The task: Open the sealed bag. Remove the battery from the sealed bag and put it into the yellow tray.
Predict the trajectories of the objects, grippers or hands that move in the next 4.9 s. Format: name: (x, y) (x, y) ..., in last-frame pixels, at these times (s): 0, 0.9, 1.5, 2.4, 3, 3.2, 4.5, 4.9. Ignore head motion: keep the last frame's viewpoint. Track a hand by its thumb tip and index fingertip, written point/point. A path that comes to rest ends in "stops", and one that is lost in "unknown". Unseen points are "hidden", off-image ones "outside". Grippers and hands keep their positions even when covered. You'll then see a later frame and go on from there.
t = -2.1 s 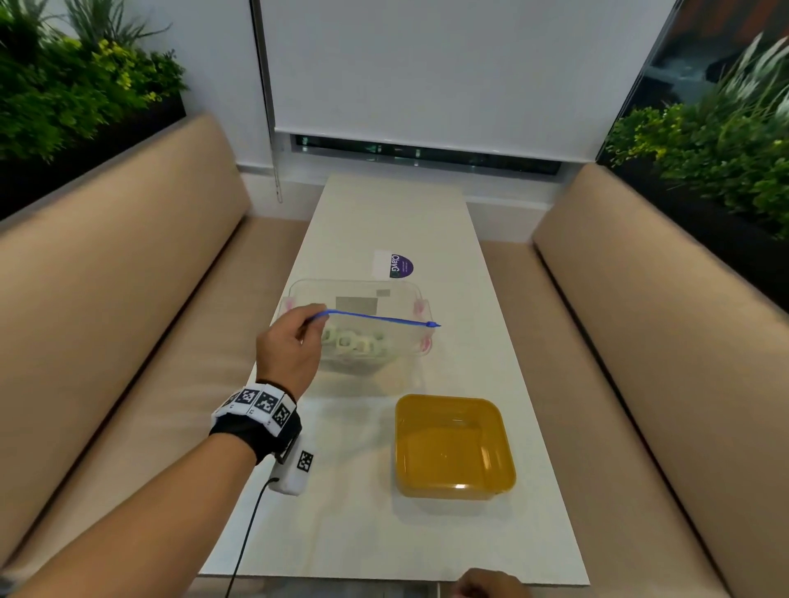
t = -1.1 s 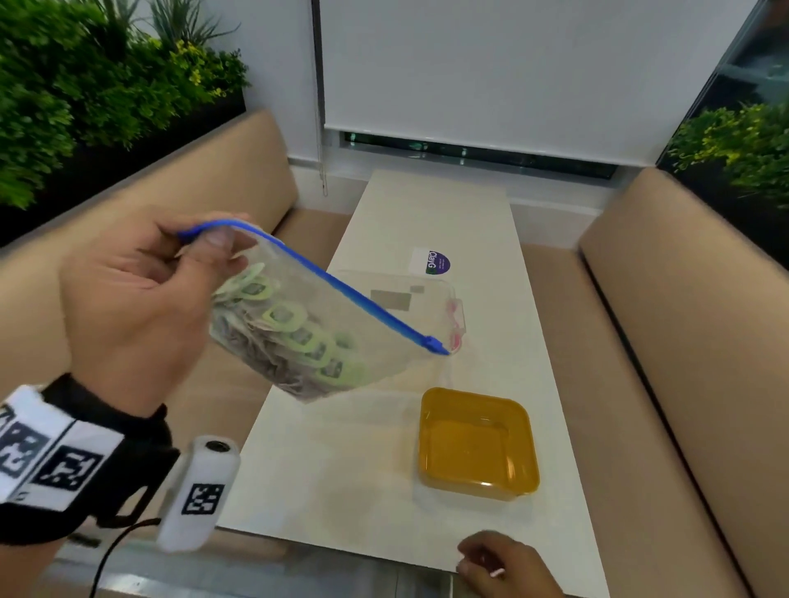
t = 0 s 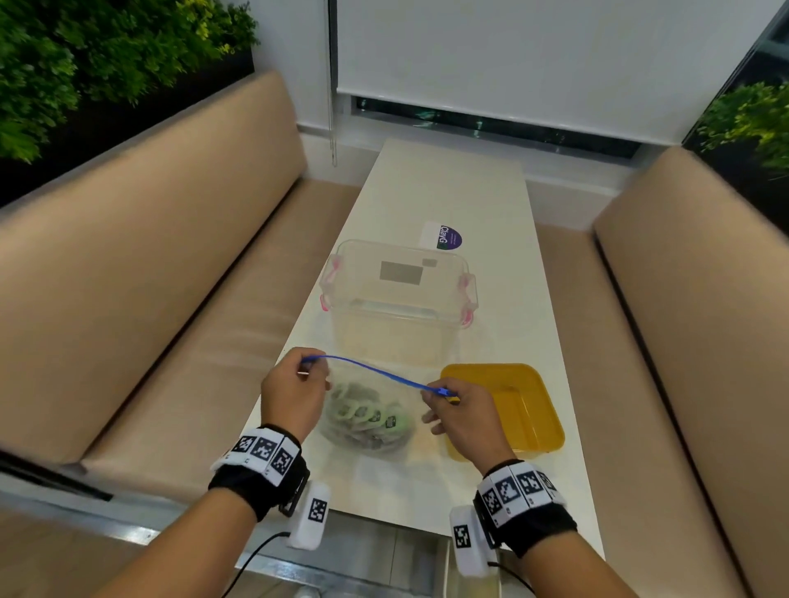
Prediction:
clear zip bag with blue seal: (370, 407) (385, 414) (392, 414) (374, 427) (352, 430) (346, 428) (349, 459) (351, 454)
left hand: (318, 362)/(325, 357) (421, 385)/(421, 388) (404, 379)/(406, 383) (344, 428)/(361, 418) (352, 512)/(369, 501) (363, 477)/(379, 462) unknown
right hand: (427, 393)/(425, 396) (450, 396)/(441, 398) (433, 385)/(427, 390) (406, 411)/(406, 418) (382, 422)/(387, 428) (375, 428)/(378, 432) (399, 461)/(408, 421) (384, 455)/(386, 417)

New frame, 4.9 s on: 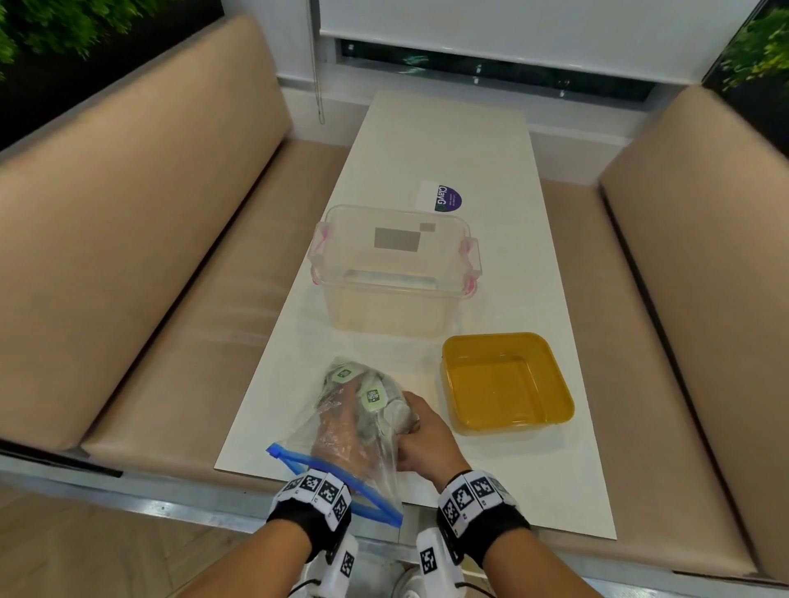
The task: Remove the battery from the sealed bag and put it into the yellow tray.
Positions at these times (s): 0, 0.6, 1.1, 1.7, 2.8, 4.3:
clear zip bag with blue seal: (351, 435) (350, 434) (346, 427) (347, 420) (346, 416) (359, 388)
handful of small white battery packets: hidden hidden hidden (355, 412) (363, 397) (351, 416)
right hand: (385, 435)/(386, 396) (410, 439)/(397, 400) (406, 431)/(394, 400) (399, 417)/(399, 391) (386, 405)/(395, 399) (401, 414)/(393, 433)

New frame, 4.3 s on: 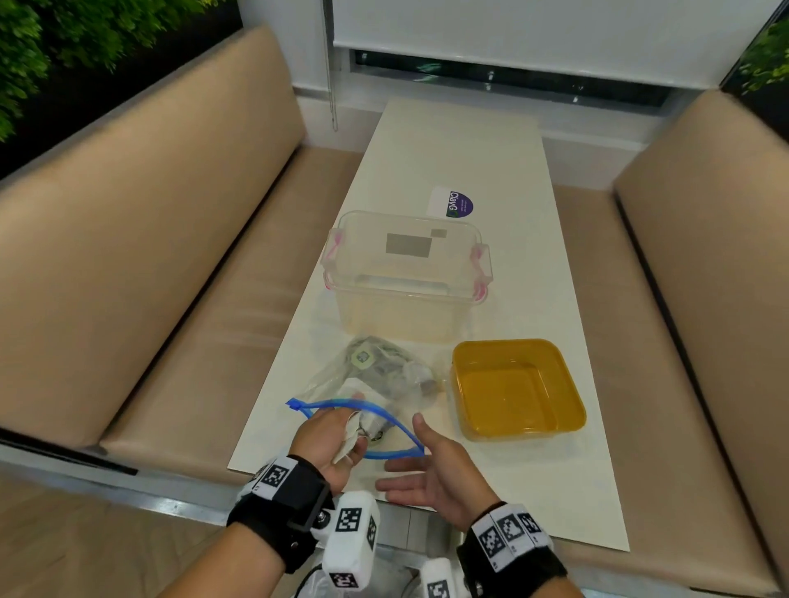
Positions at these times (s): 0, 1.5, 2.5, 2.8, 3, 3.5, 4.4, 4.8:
clear zip bag with blue seal: (370, 392) (396, 408) (374, 400) stops
yellow plastic tray: (517, 388) (517, 388) (517, 388) (517, 388) (517, 388) (517, 388) (517, 392) (511, 406)
handful of small white battery packets: (361, 419) (378, 368) (386, 373) (383, 377) (386, 381) (388, 384) (380, 400) (377, 405)
small white-green battery packet: hidden hidden hidden hidden (394, 417) (392, 410) (512, 414) (492, 427)
left hand: (360, 400)/(364, 396) (383, 350)/(384, 347) (383, 346)/(405, 357) (382, 353)/(404, 358) (379, 353)/(406, 361) (381, 356)/(402, 368) (381, 365)/(395, 372) (377, 369)/(388, 374)
right hand: (411, 418)/(403, 438) (431, 414)/(424, 440) (394, 367)/(398, 342) (394, 363)/(404, 334) (420, 426)/(397, 380) (415, 410)/(404, 402) (526, 414)/(523, 423) (504, 422)/(500, 429)

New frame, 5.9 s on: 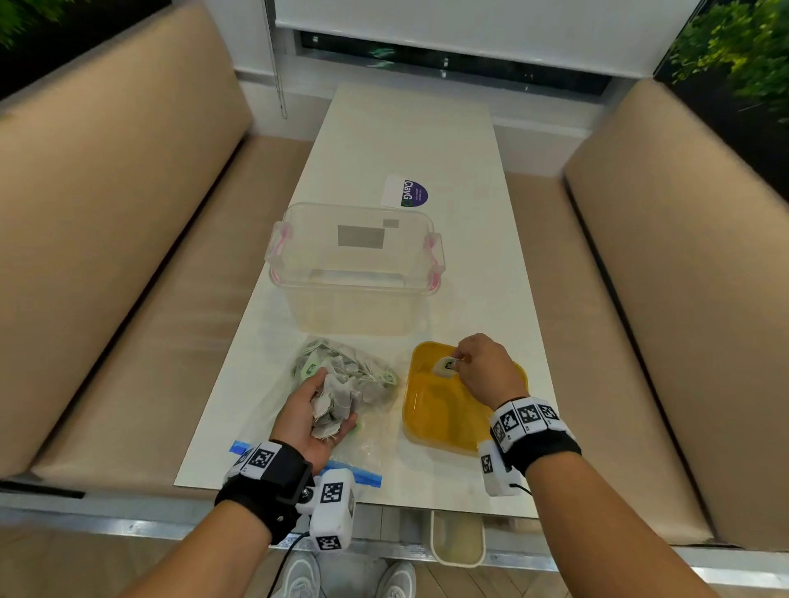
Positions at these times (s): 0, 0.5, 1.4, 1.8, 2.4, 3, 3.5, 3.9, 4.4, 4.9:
small white-green battery packet: (445, 366) (434, 364) (427, 360) stops
small white-green battery packet: hidden hidden hidden hidden hidden hidden hidden hidden (348, 382) (412, 372)
right hand: (459, 360)/(453, 359) (451, 357)/(441, 353) (446, 357)/(437, 358) (448, 354)/(444, 359) (444, 350)/(441, 355) (342, 409)/(334, 383) (336, 412)/(319, 395) (368, 403)/(338, 375) (360, 382)/(352, 379) (433, 360)/(427, 361)

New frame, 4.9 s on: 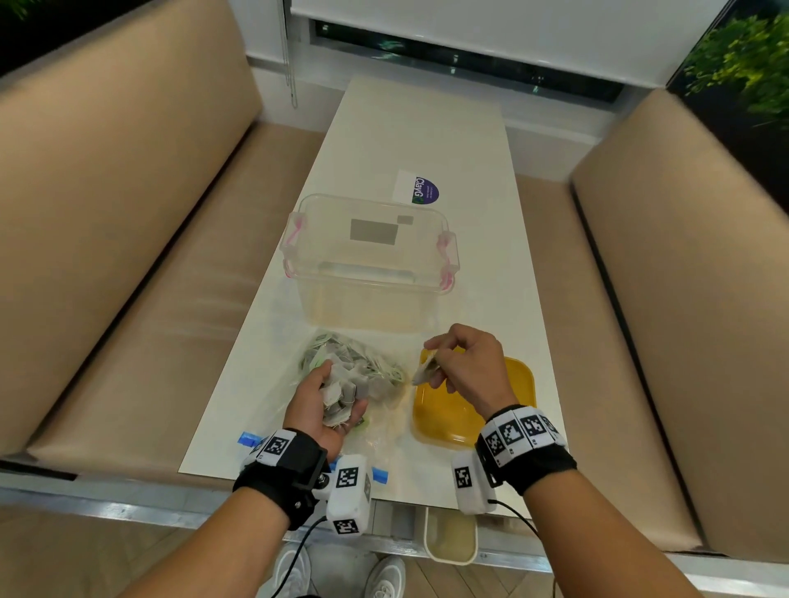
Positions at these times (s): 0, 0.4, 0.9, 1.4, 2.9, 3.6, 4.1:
small white-green battery packet: (425, 370) (459, 351) (457, 363) (444, 365) (434, 359) stops
small white-green battery packet: hidden hidden hidden hidden hidden (336, 383) (410, 344)
right hand: (446, 359)/(441, 360) (473, 350)/(468, 344) (475, 358)/(461, 355) (461, 356)/(447, 354) (363, 393)/(352, 372) (347, 379)/(339, 375) (425, 334)/(420, 335)

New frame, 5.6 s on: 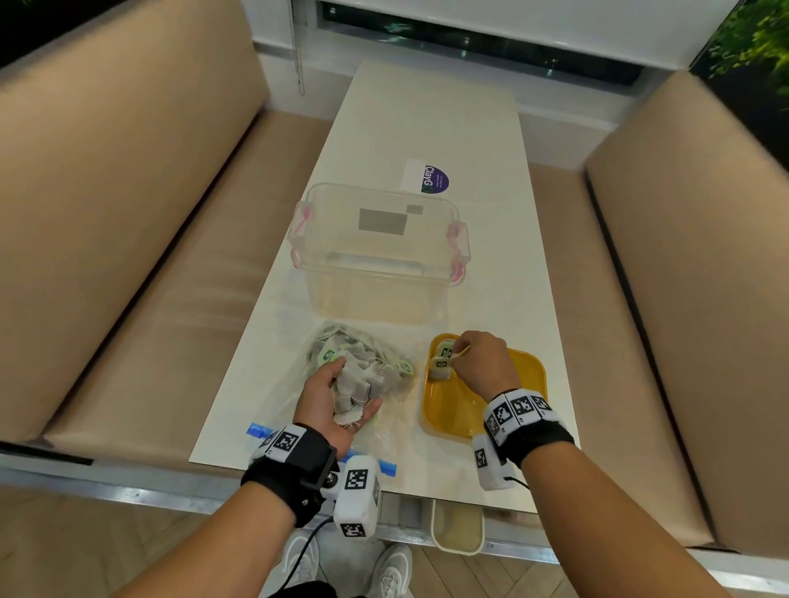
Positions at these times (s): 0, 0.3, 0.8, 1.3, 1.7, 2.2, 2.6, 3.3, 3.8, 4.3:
small white-green battery packet: hidden hidden hidden hidden hidden (353, 371) (426, 340) (449, 374) (440, 375) (439, 373)
right hand: (463, 361)/(453, 353) (410, 356)/(407, 348) (357, 394)/(353, 384) (365, 369)/(346, 361) (360, 393)/(328, 369) (355, 386)/(347, 379) (432, 332)/(433, 332) (460, 368)/(462, 367) (449, 374)/(447, 373) (451, 375)/(456, 368)

